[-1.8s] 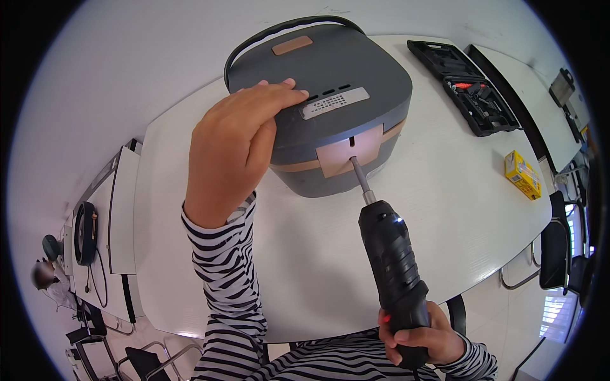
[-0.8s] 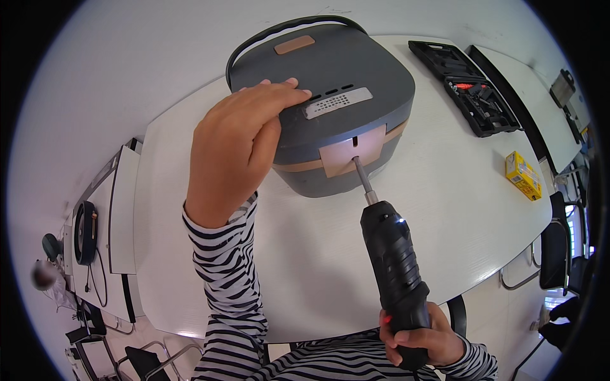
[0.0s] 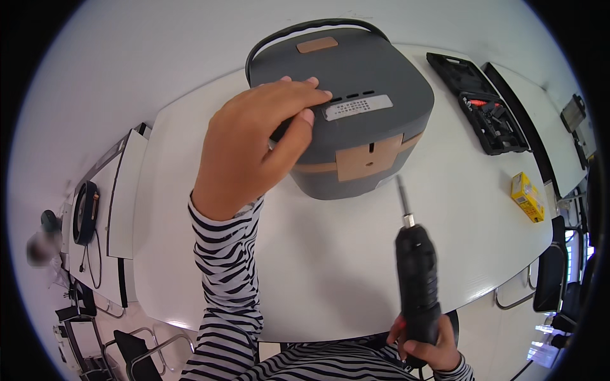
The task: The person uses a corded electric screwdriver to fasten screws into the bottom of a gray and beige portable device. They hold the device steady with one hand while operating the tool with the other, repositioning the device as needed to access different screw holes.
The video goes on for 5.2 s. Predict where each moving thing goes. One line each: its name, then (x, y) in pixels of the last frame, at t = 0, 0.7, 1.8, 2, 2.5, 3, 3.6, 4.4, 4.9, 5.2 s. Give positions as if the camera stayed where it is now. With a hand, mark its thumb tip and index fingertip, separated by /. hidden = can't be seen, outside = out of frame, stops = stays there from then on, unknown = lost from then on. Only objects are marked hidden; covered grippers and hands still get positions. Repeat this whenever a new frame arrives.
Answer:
black corded electric screwdriver: (417, 276) (456, 157) (448, 134) (450, 134) (453, 137) (450, 136) (444, 152) (451, 147) (449, 150) (447, 152)
left hand: (293, 116)/(320, 97) (278, 183)/(251, 147) (282, 190)/(258, 156) (301, 171)/(283, 120) (343, 173)/(329, 132) (344, 172)/(330, 133) (346, 174)/(331, 133) (347, 171)/(329, 131) (347, 168)/(330, 131) unknown
right hand: (404, 346)/(398, 323) (442, 169)/(433, 159) (440, 168)/(426, 162) (438, 169)/(425, 163) (438, 168)/(430, 164) (437, 170)/(428, 166) (437, 173)/(430, 167) (433, 174)/(426, 167) stops

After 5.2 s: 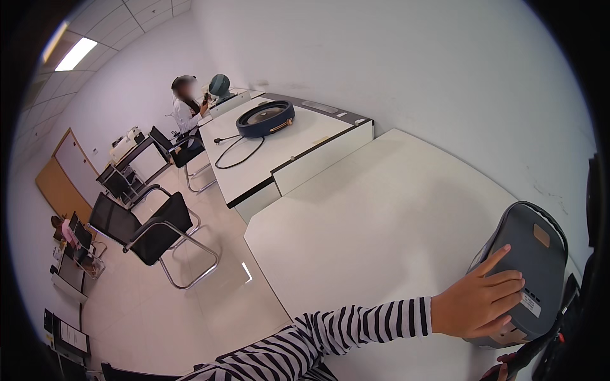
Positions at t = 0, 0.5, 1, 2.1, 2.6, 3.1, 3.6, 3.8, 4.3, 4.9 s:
black corded electric screwdriver: (527, 354) (528, 355) (527, 354) (532, 360) outside outside stops
right hand: (508, 362)/(507, 356) (508, 363)/(508, 356) (507, 362)/(507, 355) (502, 376)/(505, 367) outside outside outside outside outside outside

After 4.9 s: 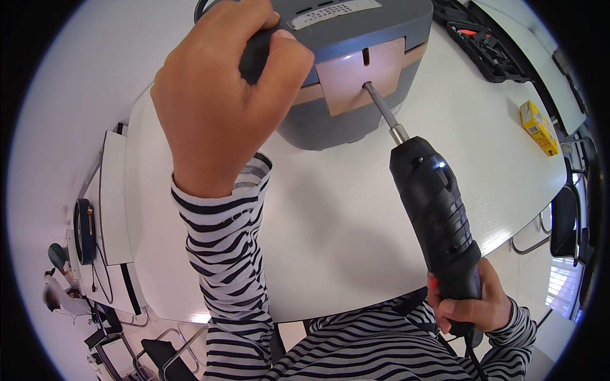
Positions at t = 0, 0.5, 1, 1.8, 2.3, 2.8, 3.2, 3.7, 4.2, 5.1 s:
right hand: (441, 313)/(431, 284) (435, 315)/(423, 285) (430, 315)/(419, 284) (426, 315)/(414, 284) (425, 314)/(415, 285) (430, 317)/(417, 281) (433, 310)/(419, 276) (434, 310)/(422, 275) (431, 308)/(420, 277) (433, 312)/(419, 285)

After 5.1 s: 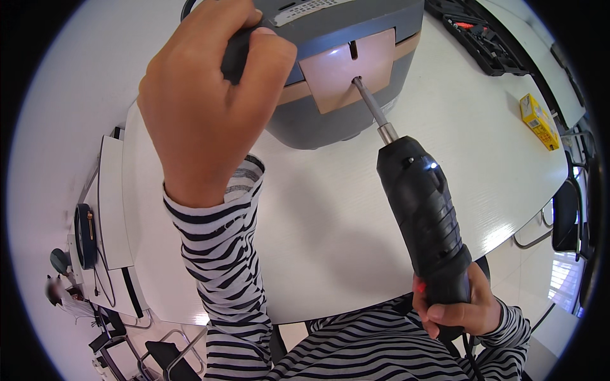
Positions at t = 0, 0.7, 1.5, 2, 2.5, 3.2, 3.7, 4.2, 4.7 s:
black corded electric screwdriver: (425, 212) (430, 214) (457, 213) (454, 212) (441, 213) stops
left hand: (250, 35)/(257, 12) (254, 38)/(260, 14) (257, 43)/(242, 27) (254, 49)/(245, 20) (239, 53)/(255, 10) (245, 49)/(253, 12) stops
right hand: (430, 316)/(416, 287) (438, 320)/(422, 291) (456, 315)/(441, 283) (456, 313)/(440, 285) (451, 315)/(435, 296) (454, 313)/(438, 297) stops

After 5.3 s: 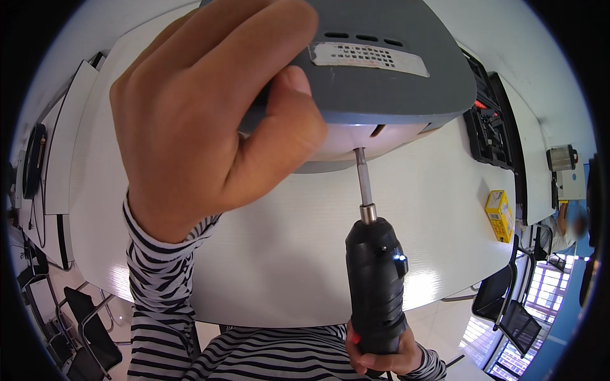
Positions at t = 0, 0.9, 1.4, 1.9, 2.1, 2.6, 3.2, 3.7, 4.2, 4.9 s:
black corded electric screwdriver: (376, 276) (376, 276) (375, 277) (372, 277) (374, 276) (366, 275) (347, 277) (342, 268) stops
left hand: (272, 68)/(301, 21) (287, 75)/(292, 24) (281, 65)/(288, 21) (266, 71)/(283, 18) (285, 62)/(320, 21) (264, 62)/(297, 21) (267, 64)/(301, 28) (329, 83)/(333, 33) (307, 80)/(323, 31) (323, 78)/(329, 29)
right hand: (365, 362)/(352, 341) (363, 361)/(352, 339) (362, 361)/(353, 341) (359, 365)/(350, 332) (358, 364)/(351, 333) (355, 365)/(347, 341) (352, 364)/(341, 334) (350, 357)/(340, 322) (348, 358)/(337, 325) (350, 361)/(334, 326)

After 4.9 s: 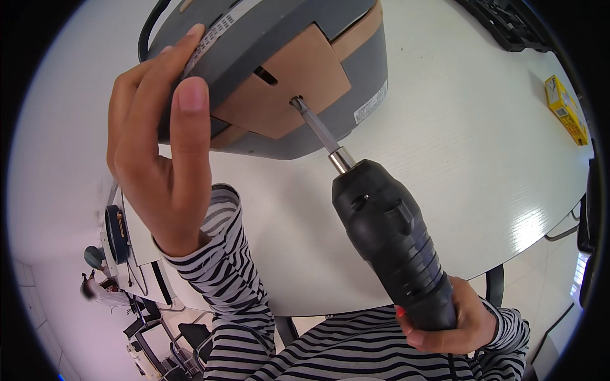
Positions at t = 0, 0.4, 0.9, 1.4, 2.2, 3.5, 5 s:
left hand: (178, 85)/(195, 41) (163, 94)/(196, 38) (164, 97)/(194, 40) (165, 100)/(196, 39) (165, 100)/(196, 40) (164, 104)/(195, 42) (160, 103)/(187, 44)
right hand: (412, 346)/(397, 304) (407, 349)/(403, 319) (403, 347)/(399, 319) (401, 350)/(397, 323) (401, 351)/(394, 323) (398, 352)/(394, 325) (395, 352)/(394, 325)

